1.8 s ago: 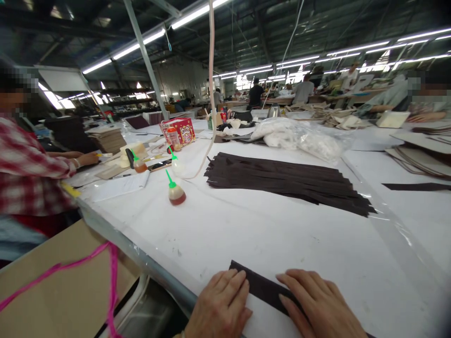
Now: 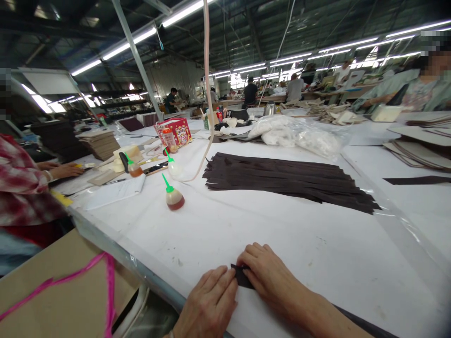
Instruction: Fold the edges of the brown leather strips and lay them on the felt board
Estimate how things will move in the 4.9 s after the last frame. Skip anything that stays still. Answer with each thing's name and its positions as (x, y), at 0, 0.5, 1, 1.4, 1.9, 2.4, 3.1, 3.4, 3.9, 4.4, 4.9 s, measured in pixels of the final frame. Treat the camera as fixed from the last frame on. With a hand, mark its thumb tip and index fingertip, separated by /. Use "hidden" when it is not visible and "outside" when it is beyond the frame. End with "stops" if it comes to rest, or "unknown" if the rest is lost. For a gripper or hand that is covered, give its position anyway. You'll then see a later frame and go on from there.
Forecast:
dark brown leather strip: (335, 313) (323, 304) (317, 300) (316, 300) (317, 301) (348, 330) (350, 329) (349, 326) (355, 331) outside outside
left hand: (231, 297)/(239, 283) (229, 297)/(237, 282) (229, 296)/(237, 281) (226, 297)/(232, 279) (226, 289)/(235, 276) (218, 286)/(229, 279) (218, 271)/(233, 264) (217, 272)/(238, 263) (214, 273)/(236, 266) (214, 271)/(244, 266) (243, 287)/(262, 280)
right hand: (251, 269)/(239, 270) (248, 272)/(238, 275) (244, 282)/(239, 278) (249, 282)/(232, 271) (249, 278)/(230, 258) (248, 271)/(245, 274) (248, 275)/(247, 282) (251, 281)/(250, 286) (257, 284)/(254, 288) (275, 293)/(269, 297) (279, 297)/(277, 304)

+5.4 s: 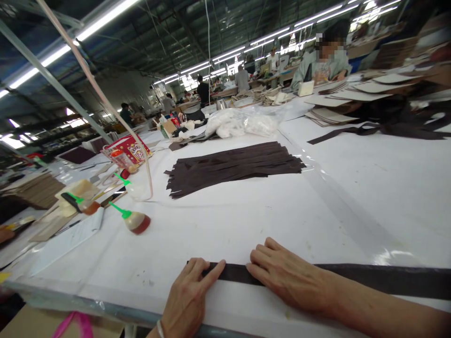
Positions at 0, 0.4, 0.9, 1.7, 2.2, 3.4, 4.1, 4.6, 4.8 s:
dark brown leather strip: (328, 273) (341, 275) (351, 276) (355, 284) (337, 288) (399, 300) (409, 299) (439, 307) (435, 307)
left hand: (203, 280)/(226, 260) (203, 283)/(234, 265) (221, 280)/(242, 266) (276, 291)/(298, 273) (279, 287)/(304, 273) (345, 299)/(386, 287) (369, 301)/(425, 296) (397, 301)/(440, 309) (401, 302)/outside
right hand: (259, 270)/(261, 279) (269, 274)/(265, 278) (288, 278)/(286, 285) (325, 287)/(322, 291) (389, 297)/(373, 298) outside/(446, 312) outside outside outside

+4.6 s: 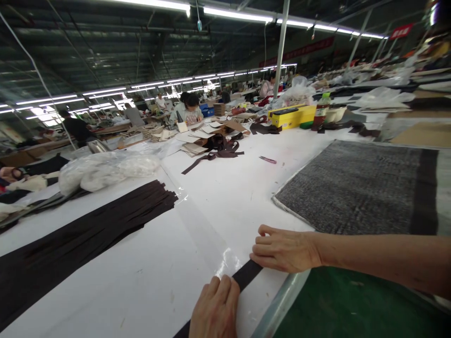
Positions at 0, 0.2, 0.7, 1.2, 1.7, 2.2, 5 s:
dark brown leather strip: (233, 284) (231, 286) (240, 280) (243, 279) (238, 287) (211, 315) outside
left hand: (221, 298)/(236, 282) (223, 296)/(240, 270) (231, 293)/(245, 273) (246, 285)/(254, 261) (247, 285)/(254, 262) (243, 293)/(249, 267) outside
right hand: (262, 262)/(258, 261) (264, 259)/(258, 258) (272, 252)/(263, 251) (290, 246)/(273, 243) (282, 260)/(255, 249) (271, 279)/(253, 263) unknown

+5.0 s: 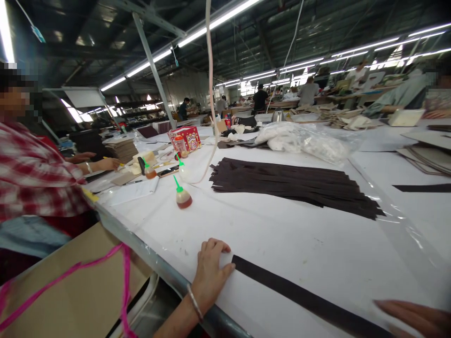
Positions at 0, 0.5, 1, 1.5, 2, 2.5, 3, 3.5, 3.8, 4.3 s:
dark brown leather strip: (310, 301) (291, 299) (287, 294) (288, 300) (292, 307) (295, 309) (297, 313) (300, 314) (304, 315) (302, 311)
left hand: (227, 263)/(231, 255) (226, 267)/(232, 255) (234, 261)/(234, 267) (232, 265)/(235, 275) (230, 276)/(234, 285) (235, 274)/(239, 279) (235, 274)/(234, 283) (231, 276)/(231, 286) (232, 278)/(236, 289) (221, 267)/(220, 275)

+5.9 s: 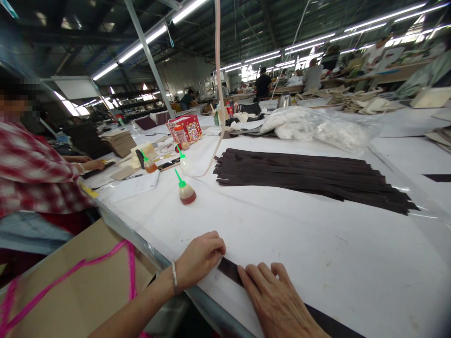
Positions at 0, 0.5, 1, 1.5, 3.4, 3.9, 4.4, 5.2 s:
dark brown leather strip: (310, 315) (309, 313) (308, 312) (308, 312) (316, 332) outside outside outside
left hand: (215, 251)/(222, 256) (216, 260)/(228, 259) (211, 261)/(231, 257) (203, 260)/(222, 253) unknown
right hand: (255, 289)/(240, 271) (258, 289)/(240, 272) (260, 291)/(241, 273) (260, 290)/(241, 271) outside outside unknown

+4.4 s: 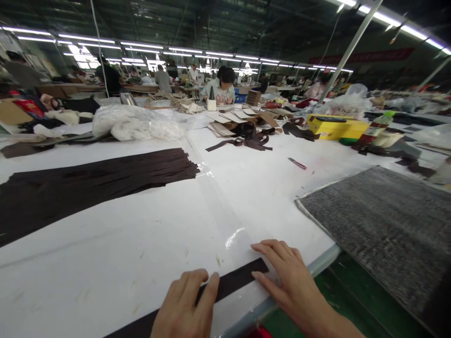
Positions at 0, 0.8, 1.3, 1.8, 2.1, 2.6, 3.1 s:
dark brown leather strip: (151, 323) (196, 291) (206, 291) (207, 293) (203, 298) (202, 301) (191, 309)
left hand: (204, 292)/(218, 276) (250, 267)/(257, 272) (250, 263)/(260, 270) (247, 272)/(256, 271) (256, 275)/(259, 272) (252, 264)/(260, 273) (247, 268)/(257, 273)
right hand: (259, 269)/(252, 249) (282, 283)/(266, 272) (282, 280)/(270, 271) (271, 276)/(264, 256) (272, 277)/(263, 267) (270, 272)/(266, 277) (257, 268)/(250, 279)

